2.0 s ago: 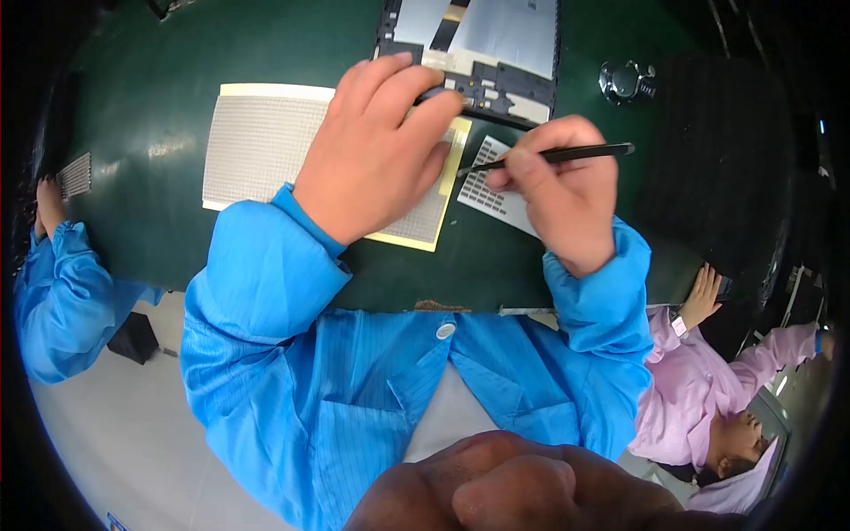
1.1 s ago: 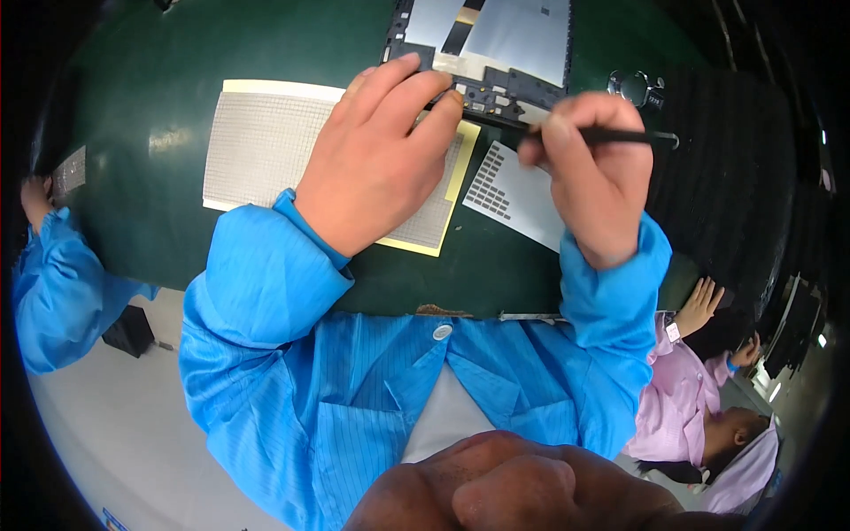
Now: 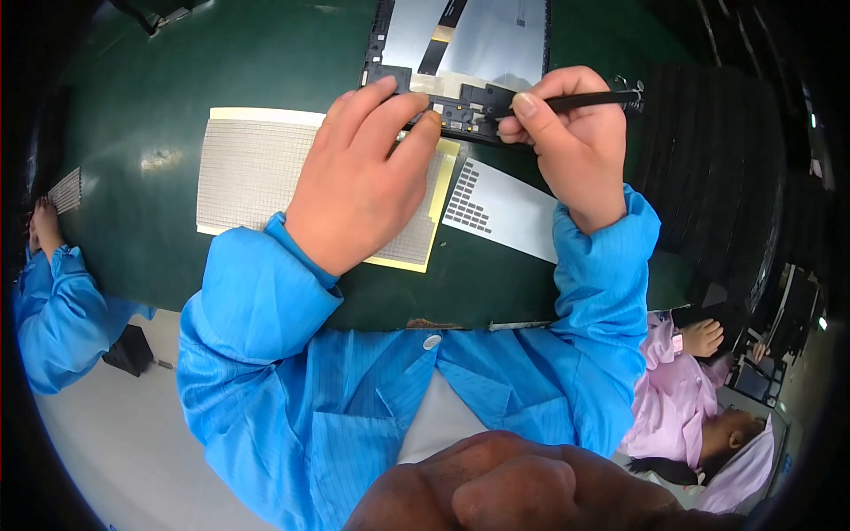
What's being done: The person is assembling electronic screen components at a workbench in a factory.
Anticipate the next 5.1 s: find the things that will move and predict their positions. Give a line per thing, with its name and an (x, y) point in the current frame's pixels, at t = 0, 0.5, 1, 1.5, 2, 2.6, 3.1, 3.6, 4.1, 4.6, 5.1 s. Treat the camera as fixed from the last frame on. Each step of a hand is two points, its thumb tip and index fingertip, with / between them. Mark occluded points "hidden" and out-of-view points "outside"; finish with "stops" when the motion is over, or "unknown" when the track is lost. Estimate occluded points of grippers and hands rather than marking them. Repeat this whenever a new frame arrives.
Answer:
black tweezers: (560, 102) (561, 114) (544, 128) (613, 100) (592, 79) (548, 73) (692, 198) (744, 283) (749, 308) hidden hidden
black-framed silver screen panel: (460, 46) (460, 46) (460, 46) (485, 21) (475, 16) (111, 162) (88, 155) (107, 140) stops
black-framed silver screen panel: hidden hidden hidden hidden (773, 218) (773, 218) (773, 218) (774, 204) (777, 221) (688, 45) (502, 34)
black-framed silver screen panel: hidden hidden hidden hidden hidden hidden hidden hidden (759, 223) (665, 84) (480, 75)
left hand: (411, 155)/(432, 119) (410, 151)/(434, 113) (415, 151)/(440, 113) (413, 151)/(418, 91) (441, 49)/(420, 28) (109, 177)/(126, 162) (112, 118)/(90, 120) (746, 230)/(725, 175) (735, 215)/(735, 186) (438, 44)/outside (397, 80)/(391, 39)
right hand: (520, 99)/(533, 93) (508, 115)/(522, 109) (500, 125)/(513, 120) (585, 77)/(595, 79) (586, 56)/(580, 56) (526, 52)/(525, 66) (693, 404)/(714, 402) (756, 262)/(757, 262) (760, 285)/(761, 289) (682, 172)/(716, 168) (535, 111)/(564, 103)

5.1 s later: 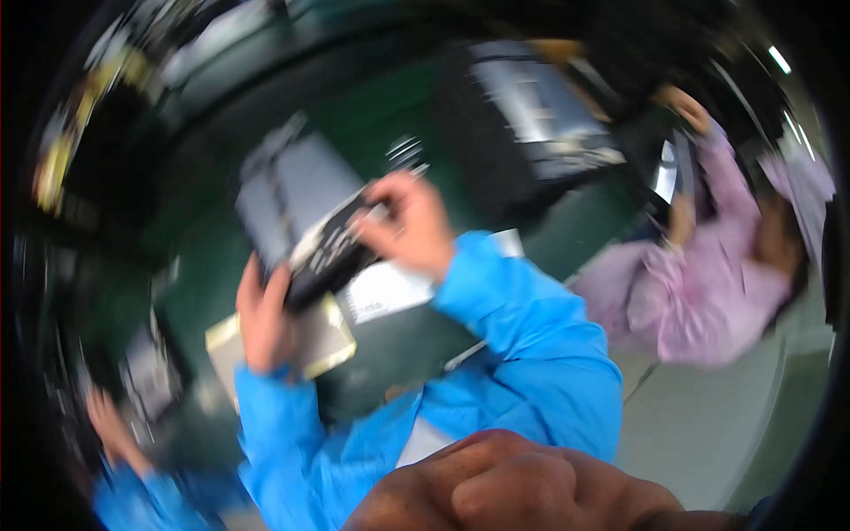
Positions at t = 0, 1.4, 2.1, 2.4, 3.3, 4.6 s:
black tweezers: hidden (423, 272) (401, 246) (381, 241) (398, 283) (336, 200)
black-framed silver screen panel: (305, 206) (296, 221) stops
black-framed silver screen panel: (319, 232) (322, 265) stops
left hand: (282, 266)/(274, 245) (383, 341)/(378, 315) (356, 329)/(347, 303) (344, 324)/(335, 297) (323, 342)/(321, 325) (321, 296)/(303, 263)
right hand: (355, 226)/(372, 204) (399, 290)/(408, 280) (376, 262)/(384, 247) (359, 268)/(363, 253) (379, 308)/(378, 287) (317, 222)/(324, 208)

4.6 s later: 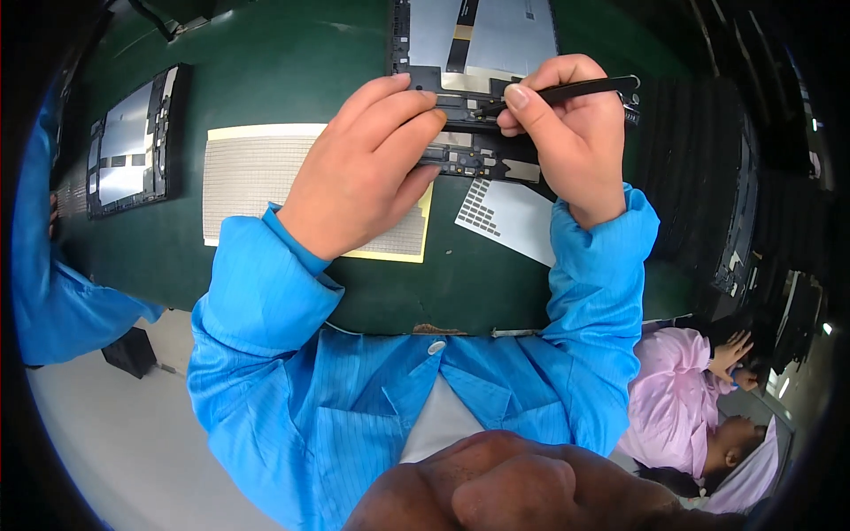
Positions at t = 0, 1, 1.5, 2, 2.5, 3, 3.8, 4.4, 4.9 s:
black tweezers: (558, 94) (491, 183) (488, 188) (592, 104) (593, 136) (594, 120) (594, 143) (576, 151) (593, 124)
left hand: (422, 167)/(444, 119) (421, 137)/(463, 112) (424, 136)/(471, 113) (420, 143)/(462, 119) (419, 139)/(463, 113) unknown
right hand: (513, 94)/(529, 85) (451, 192)/(466, 178) (445, 201)/(459, 190) (551, 100)/(560, 94) (542, 123)/(558, 114) (547, 114)/(557, 104) (536, 131)/(552, 126) (522, 139)/(539, 133) (551, 117)/(563, 108)

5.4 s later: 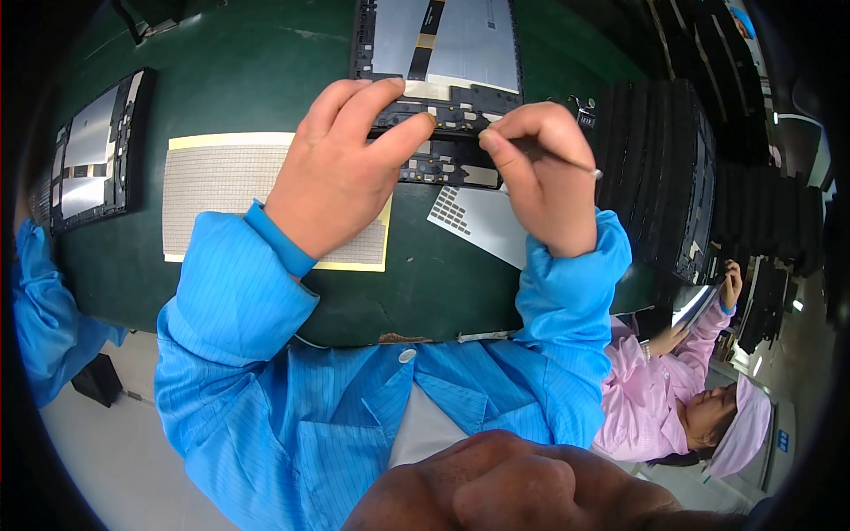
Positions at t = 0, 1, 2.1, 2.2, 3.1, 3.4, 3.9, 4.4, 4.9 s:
black tweezers: (541, 150) (550, 129) (536, 145) (532, 152) (540, 216) (535, 211) (507, 233) (451, 213) (494, 159)
left hand: (385, 150)/(423, 118) (377, 154)/(419, 123) (378, 154)/(423, 122) (378, 154)/(423, 122) (383, 146)/(423, 119) (384, 146)/(413, 116) (347, 243)/(350, 224) (347, 240)/(350, 217) (366, 215)/(379, 190)
right hand: (485, 142)/(500, 136) (500, 129)/(511, 118) (482, 138)/(496, 132) (479, 142)/(493, 134) (517, 212)/(526, 203) (505, 205)/(514, 200) (473, 230)/(487, 215) (407, 224)/(419, 210) (448, 165)/(460, 155)

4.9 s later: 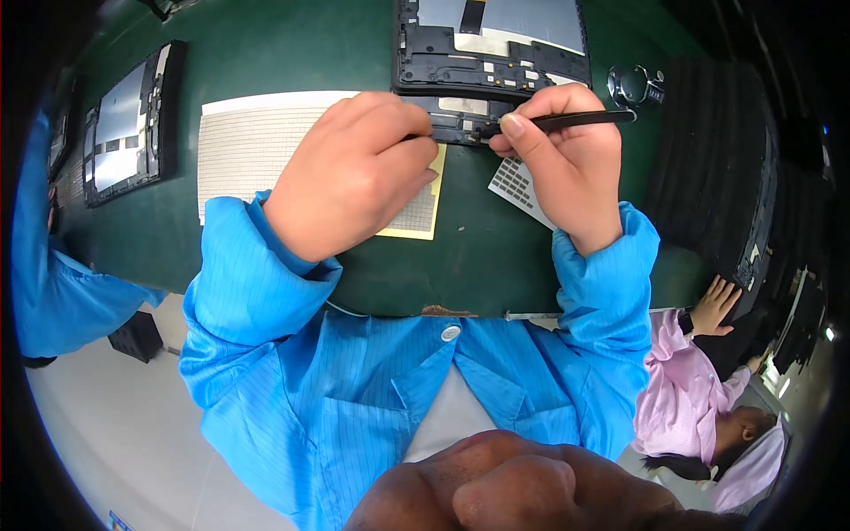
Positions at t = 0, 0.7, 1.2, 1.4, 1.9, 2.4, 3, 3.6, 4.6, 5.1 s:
black tweezers: (555, 121) (559, 130) (511, 173) (525, 169) (583, 125) (588, 139) (665, 137) (583, 195) (596, 202) (617, 106)
left hand: (417, 174)/(431, 148) (415, 163)/(450, 136) (412, 158)/(456, 131) (410, 159)/(454, 133) (412, 162)/(456, 135) (402, 159)/(455, 134) (450, 196)/(469, 177) (455, 226)/(487, 188) (458, 233)/(493, 187) (435, 151)/(468, 83)
right hand: (506, 124)/(519, 114) (507, 128)/(523, 121) (466, 183)/(478, 169) (485, 176)/(497, 164) (539, 125)/(552, 117) (538, 137)/(552, 126) (654, 114)/(648, 110) (550, 187)/(558, 181) (562, 194)/(571, 189) (562, 92)/(578, 86)

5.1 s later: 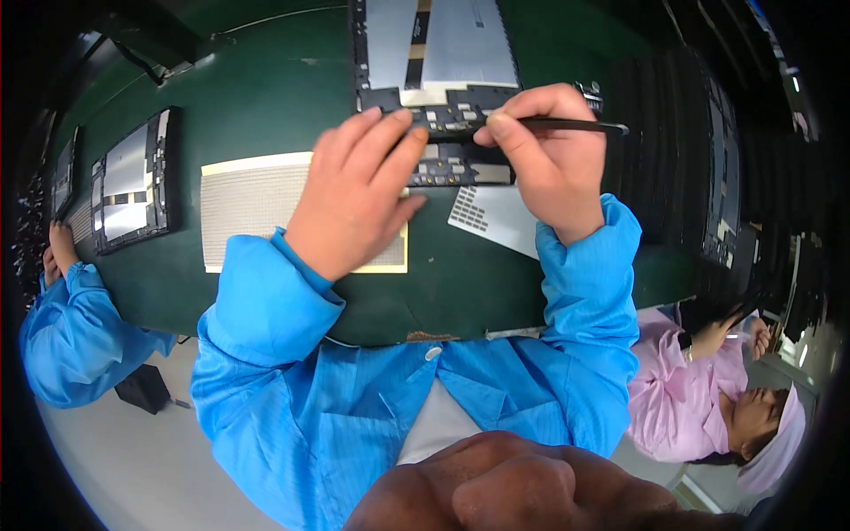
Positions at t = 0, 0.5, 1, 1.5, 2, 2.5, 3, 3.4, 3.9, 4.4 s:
black tweezers: (547, 125) (533, 125) (527, 136) (545, 115) hidden hidden hidden hidden hidden (539, 125)
black-framed silver screen panel: (434, 53) (434, 53) (434, 53) (448, 36) (439, 6) (294, 152) (102, 187) (114, 175) (110, 190) (110, 190)
black-framed silver screen panel: (452, 155) (452, 155) (452, 155) (452, 155) (452, 155) (445, 78) (436, 84) (435, 81) (443, 81) (441, 76)
left hand: (399, 195)/(417, 131) (404, 202)/(421, 135) (403, 202)/(420, 132) (369, 136)/(327, 81) (354, 77)/(334, 44) (281, 262)/(264, 182) (123, 202)/(119, 197) (120, 184)/(134, 182) (238, 149)/(202, 119) (457, 212)/(480, 179)
right hand: (495, 124)/(509, 116) (480, 126)/(489, 120) (472, 137)/(483, 127) (529, 83)/(529, 69) (496, 78)/(509, 62) (498, 109)/(507, 84) (495, 103)/(499, 90) (492, 108)/(496, 94) (506, 104)/(502, 90) (518, 101)/(512, 77)

